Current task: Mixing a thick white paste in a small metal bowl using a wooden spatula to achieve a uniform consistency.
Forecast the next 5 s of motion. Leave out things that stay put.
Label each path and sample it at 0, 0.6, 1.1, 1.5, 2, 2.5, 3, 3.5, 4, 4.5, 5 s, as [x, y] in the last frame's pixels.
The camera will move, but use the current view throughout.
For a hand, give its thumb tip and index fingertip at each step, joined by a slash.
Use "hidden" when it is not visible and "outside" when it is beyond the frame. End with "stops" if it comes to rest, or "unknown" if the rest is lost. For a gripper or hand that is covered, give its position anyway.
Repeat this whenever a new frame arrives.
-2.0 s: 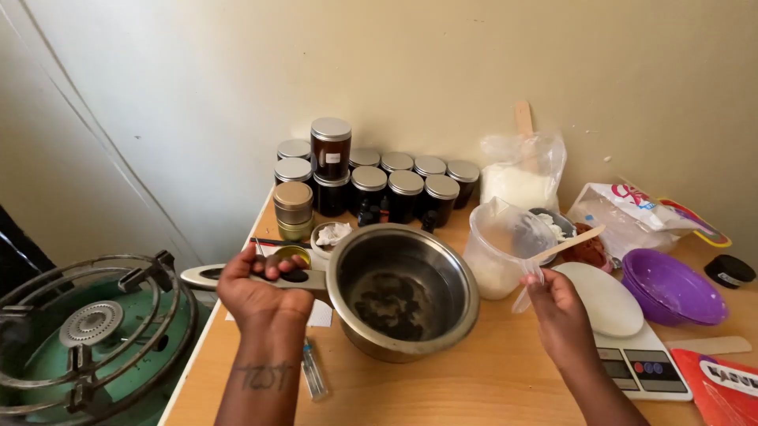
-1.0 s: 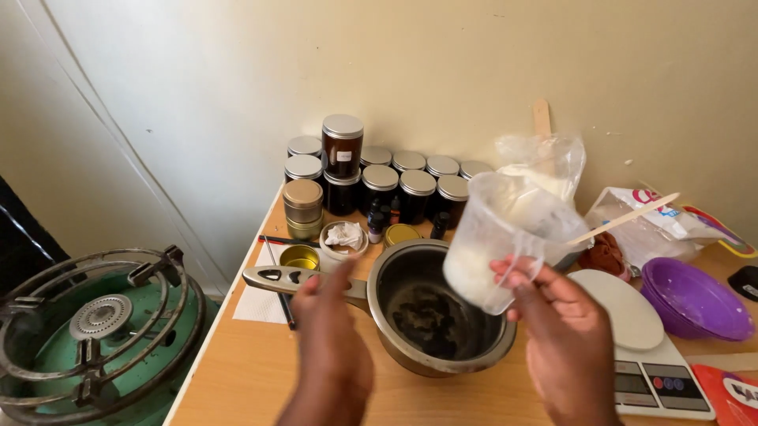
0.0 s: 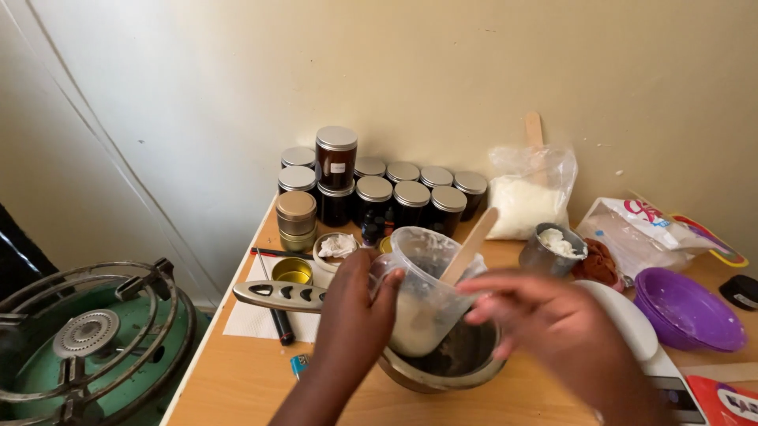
clear plastic measuring jug: [426, 291] [435, 302] [433, 319] [432, 314] [435, 318] [433, 307] [434, 301] [428, 309] [431, 309] stops
flat wooden spatula: [456, 267] [474, 307] [433, 305] [437, 274] [455, 285] [454, 287] [456, 276] [431, 286] [459, 288] [446, 269] [467, 277]
left hand: [399, 272]/[384, 260] [369, 276]/[376, 249] [372, 289]/[385, 264] [370, 284]/[372, 277] [369, 292]/[380, 262] [372, 293]/[387, 258] [368, 304]/[380, 265] [393, 294]/[392, 257] [390, 294]/[393, 255] stops
right hand: [484, 307]/[461, 292] [489, 303]/[498, 290] [428, 293]/[418, 301] [455, 270]/[453, 276] [463, 278]/[461, 284] [446, 282]/[452, 291] [458, 271]/[456, 272] [437, 282]/[434, 285] [452, 285]/[455, 292] [457, 262]/[453, 266] [467, 272]/[467, 274]

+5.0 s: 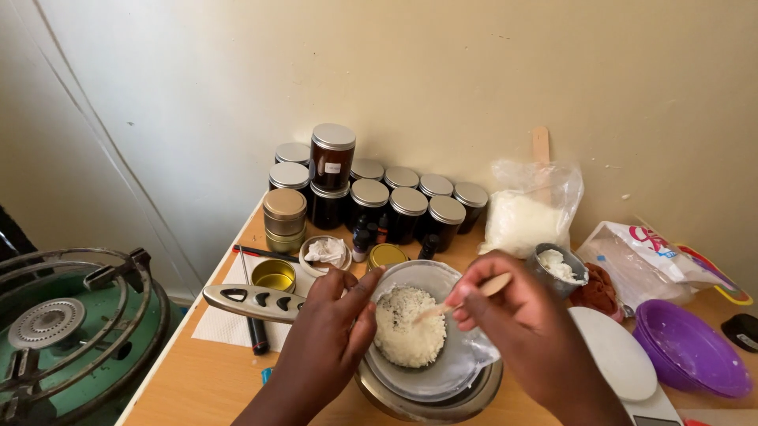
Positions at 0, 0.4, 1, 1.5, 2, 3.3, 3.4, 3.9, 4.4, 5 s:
flat wooden spatula: [462, 301] [461, 286] [464, 293] [462, 303] [456, 302] [447, 293] [448, 295] [449, 288] [462, 274] [489, 264]
left hand: [373, 308]/[382, 266] [365, 297]/[373, 262] [359, 308]/[375, 284] [373, 308]/[384, 290] [366, 305]/[369, 276] [364, 306]/[365, 275] [365, 305]/[372, 276] [364, 307]/[371, 277] [364, 307]/[383, 282] [365, 308]/[383, 284]
right hand: [463, 295]/[463, 297] [464, 279]/[463, 282] [468, 283]/[466, 287] [462, 282]/[465, 292] [445, 287]/[451, 287] [453, 275]/[452, 258] [467, 271]/[454, 252] [480, 256]/[462, 258] [491, 246]/[481, 251] [527, 237]/[524, 241]

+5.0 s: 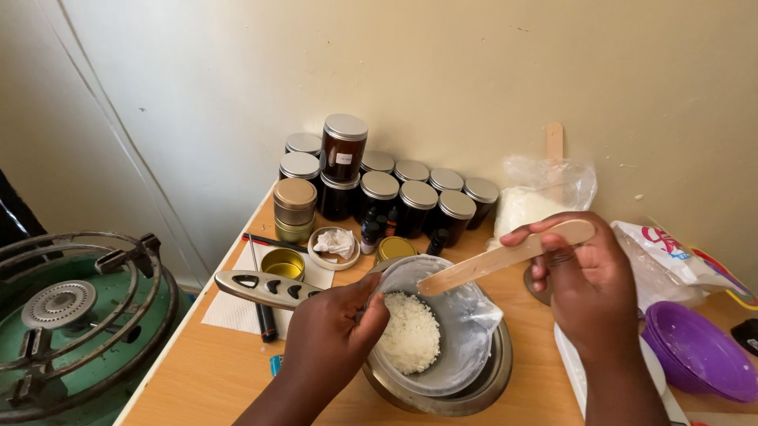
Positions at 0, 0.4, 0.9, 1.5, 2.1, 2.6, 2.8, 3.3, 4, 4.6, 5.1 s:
flat wooden spatula: [505, 258] [509, 272] [530, 285] [505, 274] [519, 268] [602, 269] [622, 280] [603, 287] [568, 287] [542, 292] [515, 289]
left hand: [378, 298]/[395, 276] [374, 295]/[392, 277] [375, 298]/[390, 271] [376, 301]/[393, 272] [377, 304]/[391, 283] [374, 295]/[390, 285] [373, 297]/[392, 276] [373, 296]/[388, 287] [372, 296]/[390, 284] [374, 294]/[389, 290] [374, 297]/[393, 277]
right hand: [545, 231]/[541, 235] [581, 251]/[561, 256] [602, 274]/[597, 258] [574, 240]/[542, 247] [573, 221]/[550, 237] [708, 234]/[652, 251] [724, 245]/[668, 263] [682, 253]/[638, 273] [636, 265]/[597, 281] [589, 291]/[568, 288] [551, 290]/[526, 290]

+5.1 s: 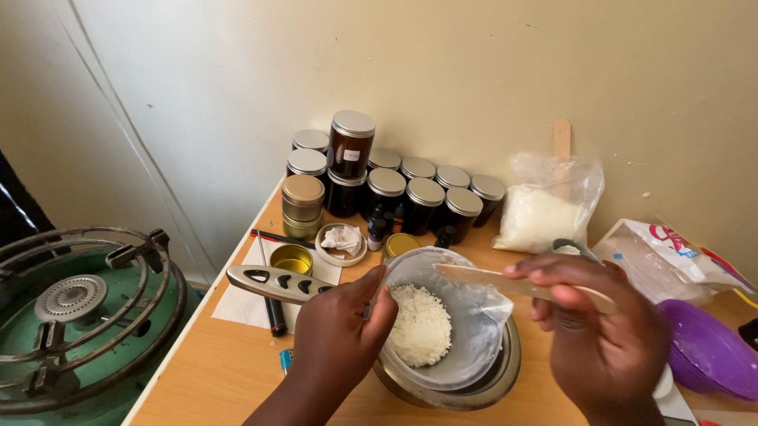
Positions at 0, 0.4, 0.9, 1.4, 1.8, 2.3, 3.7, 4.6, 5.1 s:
flat wooden spatula: [526, 285] [476, 300] [507, 292] [440, 312] [478, 321] [480, 280] [448, 312] [481, 289] [461, 311]
right hand: [562, 286]/[537, 286] [494, 321]/[480, 309] [523, 298]/[508, 286] [430, 316]/[426, 319] [479, 292]/[479, 305] [493, 265]/[484, 275] [465, 299]/[455, 298] [474, 283]/[486, 292] [442, 309]/[457, 322]

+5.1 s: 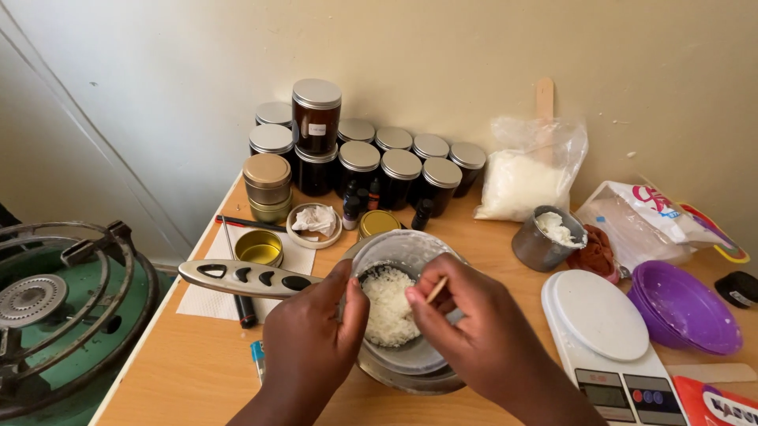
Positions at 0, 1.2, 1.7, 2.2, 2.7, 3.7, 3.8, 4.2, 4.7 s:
flat wooden spatula: [428, 298] [443, 303] [427, 287] [420, 293] [413, 278] [438, 280] [427, 277] [429, 281] [421, 291]
right hand: [407, 298]/[424, 310] [438, 285]/[448, 296] [427, 284]/[431, 288] [408, 290]/[420, 299] [426, 275]/[426, 278] [460, 277]/[461, 279] [446, 285]/[443, 287] [424, 278]/[434, 282] [411, 288]/[420, 289]

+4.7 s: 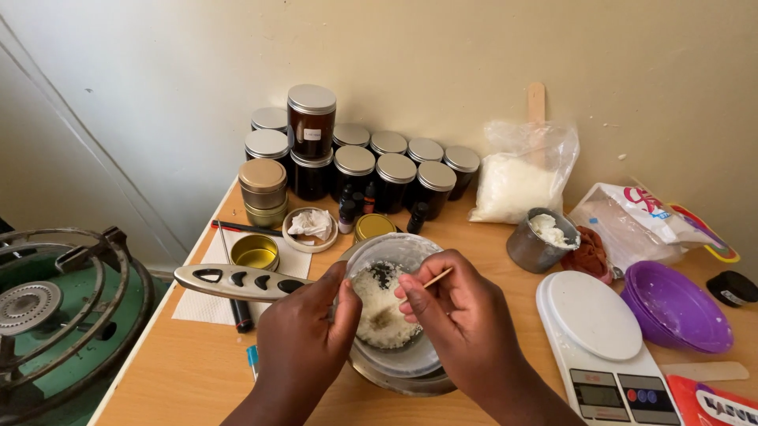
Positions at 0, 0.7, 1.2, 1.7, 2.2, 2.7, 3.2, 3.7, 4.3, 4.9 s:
flat wooden spatula: [416, 292] [409, 302] [436, 298] [425, 286] [395, 312] [403, 309] [419, 284] [399, 294] [408, 278] [442, 292]
right hand: [406, 289]/[414, 291] [395, 295]/[410, 305] [425, 290]/[437, 300] [417, 290]/[422, 291] [394, 303]/[387, 300] [404, 303]/[400, 290] [423, 288]/[416, 269] [402, 305]/[401, 302] [414, 285]/[417, 285] [439, 289]/[441, 293]

